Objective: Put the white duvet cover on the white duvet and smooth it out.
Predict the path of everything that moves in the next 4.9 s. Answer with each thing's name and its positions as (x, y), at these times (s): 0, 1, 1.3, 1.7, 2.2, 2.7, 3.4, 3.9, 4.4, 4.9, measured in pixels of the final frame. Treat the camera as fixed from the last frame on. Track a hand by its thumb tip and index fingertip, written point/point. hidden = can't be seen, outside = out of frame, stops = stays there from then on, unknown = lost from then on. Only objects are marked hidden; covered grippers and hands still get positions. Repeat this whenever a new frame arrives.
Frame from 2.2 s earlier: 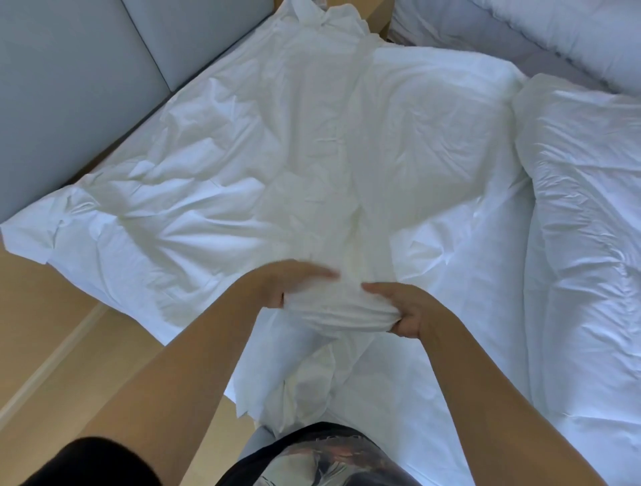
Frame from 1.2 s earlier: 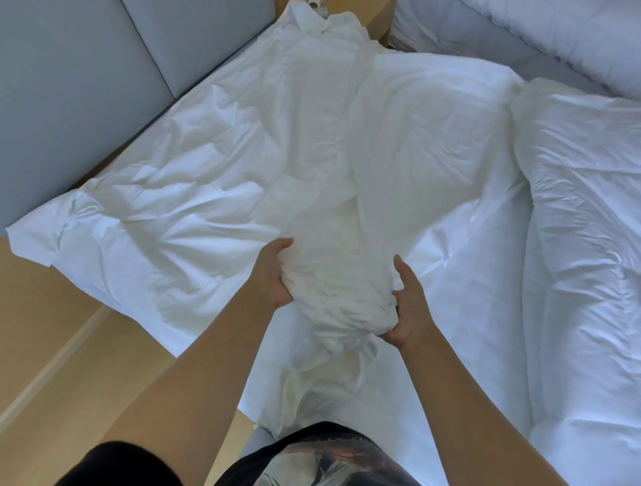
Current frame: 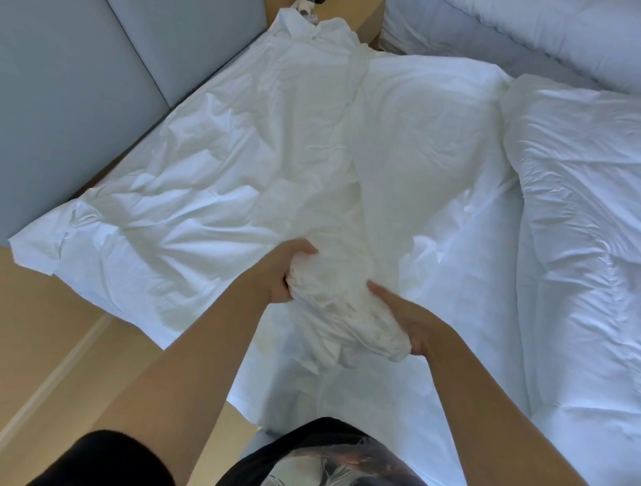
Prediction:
white duvet cover: (311, 185) (321, 193) (327, 201) (338, 199) (336, 202) (336, 206) (325, 208) (323, 201) (328, 205) (326, 206)
left hand: (326, 257)/(331, 259) (309, 279)/(311, 283) (381, 338)/(367, 336) (345, 276)/(356, 272) (335, 284)/(334, 289) (337, 303)/(332, 306) (343, 269)/(352, 294) (364, 274)/(355, 310) (375, 311)/(362, 319) (375, 294)/(367, 316)
right hand: (357, 293)/(352, 307) (432, 304)/(417, 291) (414, 331)/(413, 331) (445, 333)/(433, 334) (441, 336)/(429, 321) (409, 329)/(413, 339) (368, 282)/(361, 282) (376, 266)/(358, 267) (364, 274)/(352, 277) (352, 279)/(345, 287)

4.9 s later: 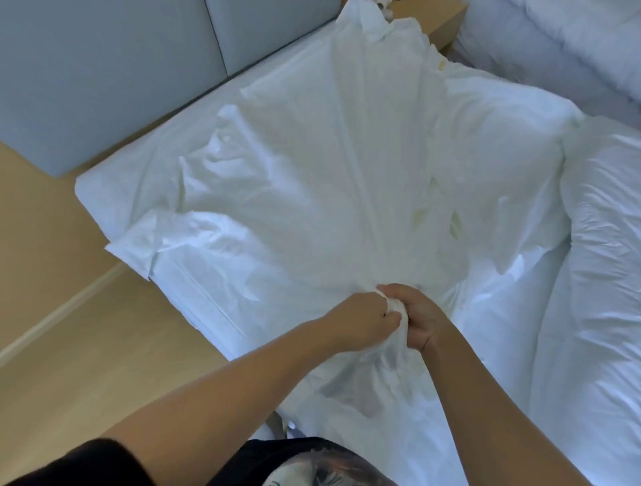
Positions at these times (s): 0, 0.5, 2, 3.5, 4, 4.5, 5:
white duvet cover: (366, 205) (366, 206) (358, 215) (364, 198) (344, 186) (361, 182) (356, 193)
left hand: (394, 308)/(381, 328) (395, 291)/(384, 309) (315, 341)/(311, 353) (331, 253)/(329, 267) (360, 252)/(354, 274) (396, 231)/(393, 246) (361, 286)/(356, 295)
right hand: (374, 287)/(365, 293) (373, 262)/(356, 269) (360, 291)/(353, 291) (360, 308)/(359, 304) (353, 277)/(347, 278) (360, 309)/(363, 308) (348, 305)/(348, 304)

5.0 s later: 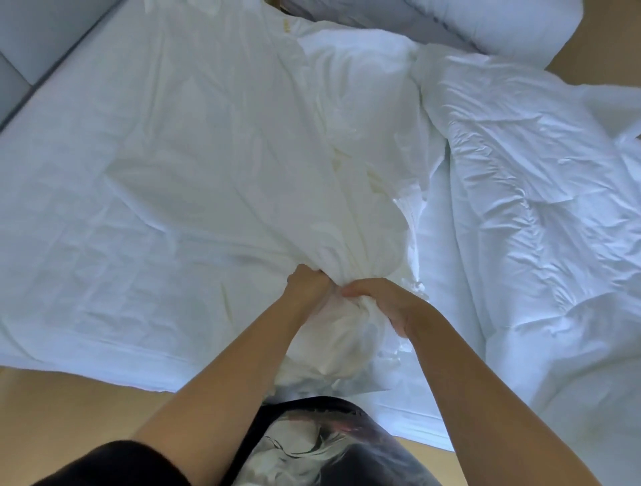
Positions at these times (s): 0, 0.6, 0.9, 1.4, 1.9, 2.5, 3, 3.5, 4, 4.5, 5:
white duvet cover: (290, 185) (351, 225) (352, 229) (365, 218) (354, 217) (357, 222) (359, 230) (352, 229) (351, 237) (364, 241) (360, 236)
left hand: (332, 270)/(327, 279) (380, 298)/(379, 312) (345, 295)/(352, 312) (371, 289)/(377, 302) (349, 287)/(357, 303) (375, 280)/(382, 267) (355, 302)/(361, 318) (347, 318)/(335, 309) (351, 299)/(343, 315) (377, 294)/(390, 313) (348, 293)/(355, 315)
right hand: (338, 295)/(337, 294) (360, 295)/(363, 303) (378, 314)/(367, 318) (383, 290)/(374, 289) (365, 315)/(358, 313) (391, 299)/(379, 302) (393, 319)/(379, 319) (403, 325)/(390, 319) (383, 320)/(388, 328) (386, 323)/(370, 325) (370, 327)/(362, 325)

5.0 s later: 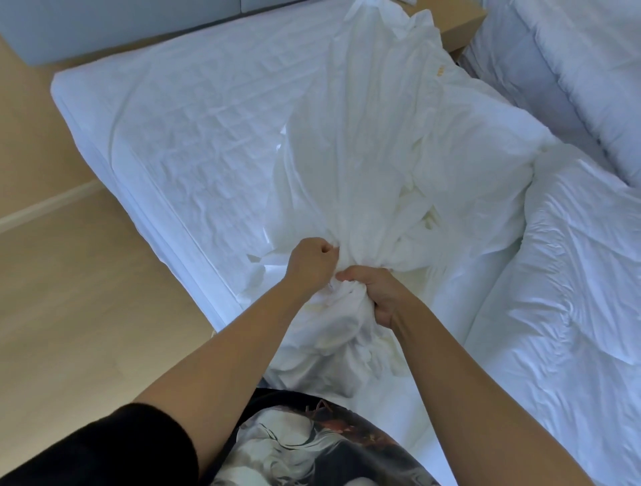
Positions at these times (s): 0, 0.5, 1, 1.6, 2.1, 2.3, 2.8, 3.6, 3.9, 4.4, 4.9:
left hand: (336, 246)/(328, 259) (344, 251)/(334, 240) (347, 232)/(347, 251) (352, 245)/(340, 229) (336, 280)/(341, 287) (325, 268)/(319, 273) (348, 263)/(355, 275) (370, 231)/(364, 232) (335, 251)/(338, 268) (309, 256)/(316, 269) (328, 266)/(321, 283)
right hand: (333, 279)/(328, 275) (360, 276)/(342, 270) (351, 287)/(340, 285) (352, 298)/(339, 290) (346, 300)/(336, 300) (346, 297)/(335, 297) (359, 305)/(340, 295) (350, 298)/(338, 288) (354, 296)/(349, 295) (351, 298)/(360, 304) (354, 303)/(354, 308)

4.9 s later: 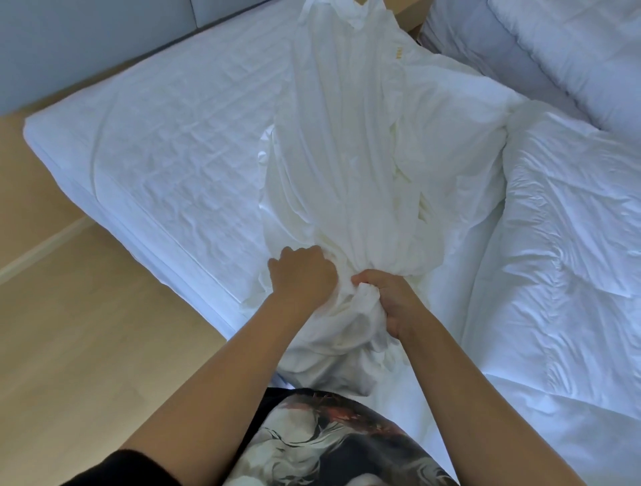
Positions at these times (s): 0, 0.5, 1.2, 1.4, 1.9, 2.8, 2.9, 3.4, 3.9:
white duvet cover: (361, 190) (390, 185) (411, 201) (409, 200) (400, 198) (590, 351) (622, 383) outside outside
white quilted duvet: (561, 279) (561, 279) (561, 279) (561, 279) (561, 279) (561, 279) (561, 279) (561, 279) outside
left hand: (320, 252)/(316, 269) (422, 297)/(407, 297) (400, 308)/(406, 308) (396, 294)/(406, 290) (378, 304)/(383, 292) outside outside outside outside
right hand: (350, 282)/(351, 286) (367, 292)/(381, 290) (413, 312)/(406, 312) (402, 306)/(395, 306) (403, 303)/(402, 299) outside outside outside outside

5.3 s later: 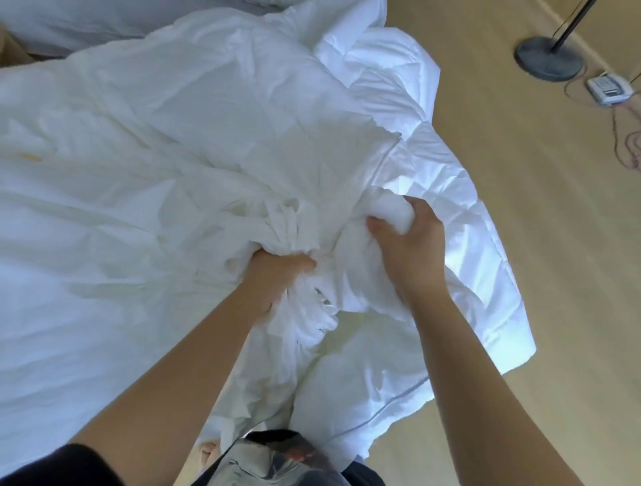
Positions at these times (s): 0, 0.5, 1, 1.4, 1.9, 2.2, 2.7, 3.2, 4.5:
white duvet cover: (190, 215) outside outside outside outside outside outside outside outside
white quilted duvet: (391, 180) (344, 182) (225, 210) (234, 250) (225, 280) (234, 299) (248, 294) (246, 294) (263, 269)
left hand: (314, 263)/(307, 256) outside outside outside outside outside outside outside outside
right hand: (372, 214)/(386, 200) outside outside outside outside outside outside outside outside

